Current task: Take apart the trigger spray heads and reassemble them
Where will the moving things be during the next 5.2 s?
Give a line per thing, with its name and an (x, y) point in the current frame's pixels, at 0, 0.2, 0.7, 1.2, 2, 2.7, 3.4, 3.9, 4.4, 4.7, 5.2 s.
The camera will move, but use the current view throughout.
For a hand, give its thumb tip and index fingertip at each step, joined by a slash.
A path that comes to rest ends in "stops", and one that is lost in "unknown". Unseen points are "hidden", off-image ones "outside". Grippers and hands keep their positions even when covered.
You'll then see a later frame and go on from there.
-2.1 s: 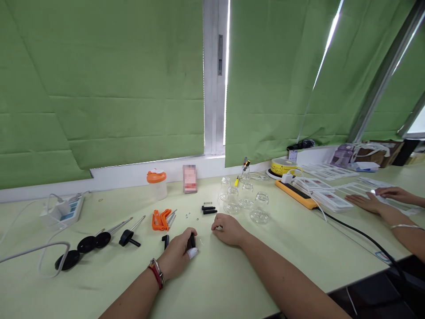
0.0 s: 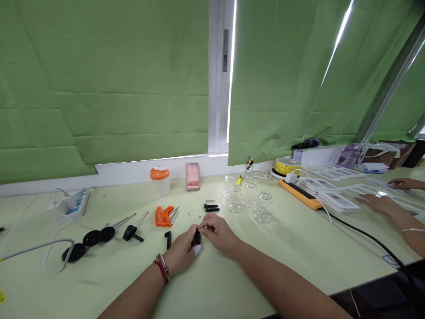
small metal spring: hidden hidden hidden hidden (216, 224) (208, 223) (201, 224) (199, 224) (198, 224) hidden hidden
right hand: (201, 230)/(199, 232) (201, 230)/(198, 232) (201, 230)/(197, 233) (201, 230)/(197, 233) (216, 227)/(215, 222) (210, 223)/(203, 223) (205, 224)/(200, 221) (203, 227)/(199, 221) (203, 228)/(197, 225) (203, 230)/(197, 228) (204, 232)/(197, 231)

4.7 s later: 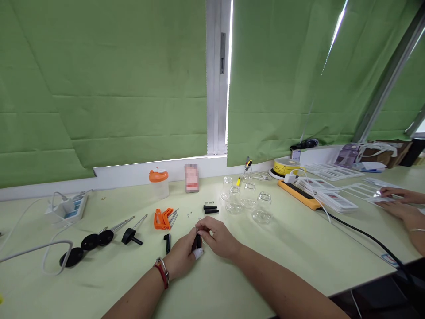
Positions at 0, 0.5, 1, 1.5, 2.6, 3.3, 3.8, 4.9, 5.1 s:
black plastic sprayer piston: (197, 241) (198, 242) (198, 242) (198, 242) (196, 241) (180, 238) (181, 243) stops
black plastic sprayer piston: (212, 211) (212, 211) (212, 211) (212, 211) (212, 211) (212, 211) (211, 211) (210, 220) (210, 220)
left hand: (201, 249)/(203, 238) (201, 249)/(202, 239) (200, 250)/(204, 237) (200, 250)/(204, 238) (198, 240)/(201, 236) (183, 233)/(186, 230) (181, 232)/(184, 235) (171, 237)/(182, 235) (172, 237)/(183, 234)
right hand: (202, 232)/(196, 230) (203, 234)/(196, 233) (203, 234)/(198, 235) (203, 234)/(199, 238) (203, 237)/(197, 239) (218, 220)/(212, 212) (219, 220)/(213, 217) (220, 223)/(213, 224) (219, 223)/(214, 224)

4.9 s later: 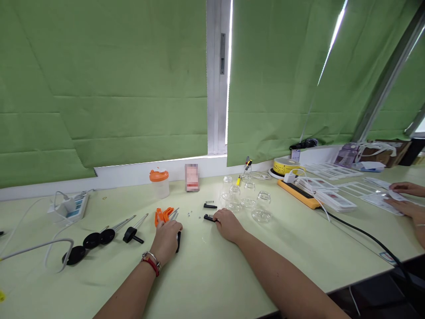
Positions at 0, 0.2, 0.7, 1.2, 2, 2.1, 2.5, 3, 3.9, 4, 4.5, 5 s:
black plastic sprayer piston: (211, 219) (211, 219) (208, 228) (210, 235) (200, 237) (197, 236) (193, 238) stops
small metal spring: (211, 215) (211, 215) (211, 215) (211, 215) (211, 215) (211, 215) (211, 216) (214, 222) (216, 229) stops
left hand: (172, 236)/(183, 234) (173, 236)/(183, 233) (174, 234)/(185, 231) (189, 238)/(196, 233) (198, 239)/(202, 238) (198, 238)/(200, 237) (194, 235)/(194, 239) (197, 244)/(195, 245) stops
right hand: (220, 222)/(213, 223) (220, 222)/(214, 223) (217, 229)/(213, 229) (220, 233)/(214, 232) (211, 231)/(209, 230) (215, 221)/(212, 221) (216, 219)/(211, 221) (219, 224)/(214, 227) (221, 233)/(213, 232) (221, 233)/(213, 231) (219, 232)/(214, 227) (216, 234)/(213, 228)

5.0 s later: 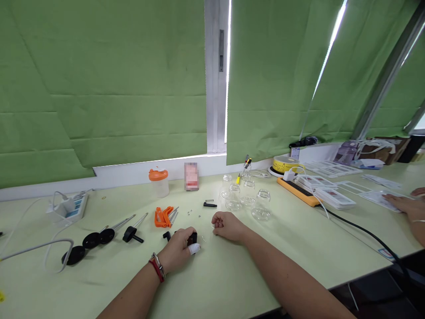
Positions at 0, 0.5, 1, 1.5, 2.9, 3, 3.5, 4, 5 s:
right hand: (216, 233)/(213, 226) (213, 235)/(212, 227) (214, 235)/(212, 228) (214, 235)/(212, 228) (217, 234)/(213, 236) (217, 235)/(213, 237) (217, 236)/(214, 240) (207, 229)/(205, 232) (202, 233)/(199, 235)

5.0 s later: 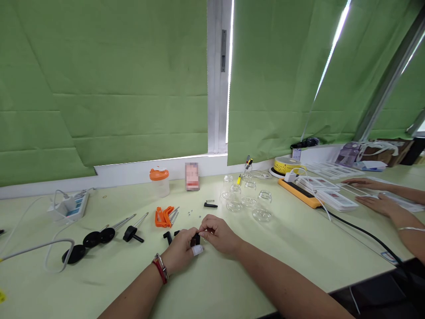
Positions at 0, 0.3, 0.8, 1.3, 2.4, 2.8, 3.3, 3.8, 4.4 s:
small metal spring: hidden hidden hidden hidden (214, 217) (204, 225) (199, 230) (199, 232) hidden
right hand: (202, 234)/(200, 235) (202, 234)/(199, 236) (203, 234)/(199, 236) (202, 234)/(199, 235) (217, 218)/(210, 217) (207, 222)/(204, 219) (204, 228)/(200, 225) (204, 228)/(201, 227) (203, 235)/(198, 236)

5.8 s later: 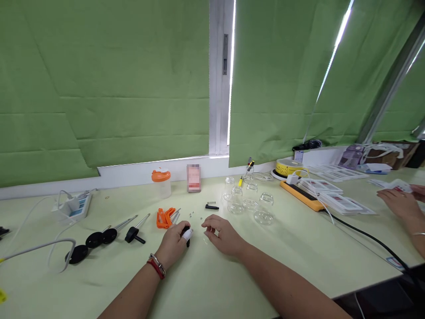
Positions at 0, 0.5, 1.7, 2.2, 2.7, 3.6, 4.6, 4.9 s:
black plastic sprayer piston: (187, 236) (184, 233) (179, 242) (178, 242) (179, 242) hidden hidden hidden
black plastic sprayer piston: (212, 207) (212, 207) (212, 207) (211, 207) (212, 207) (184, 230) (191, 246) (189, 245)
small metal spring: (212, 203) (212, 203) (212, 203) (212, 203) (212, 203) (207, 198) (220, 226) (220, 227)
left hand: (190, 231)/(192, 232) (188, 232)/(192, 232) (170, 237)/(183, 234) (169, 235)/(182, 229) (172, 233)/(184, 228) (187, 225)/(187, 233) (195, 237)/(192, 247) (195, 239)/(193, 242)
right hand: (208, 233)/(201, 228) (211, 230)/(205, 228) (221, 217)/(217, 214) (219, 211)/(216, 212) (221, 209)/(216, 211) (211, 202)/(206, 203) (226, 236)/(218, 230) (224, 237)/(218, 230)

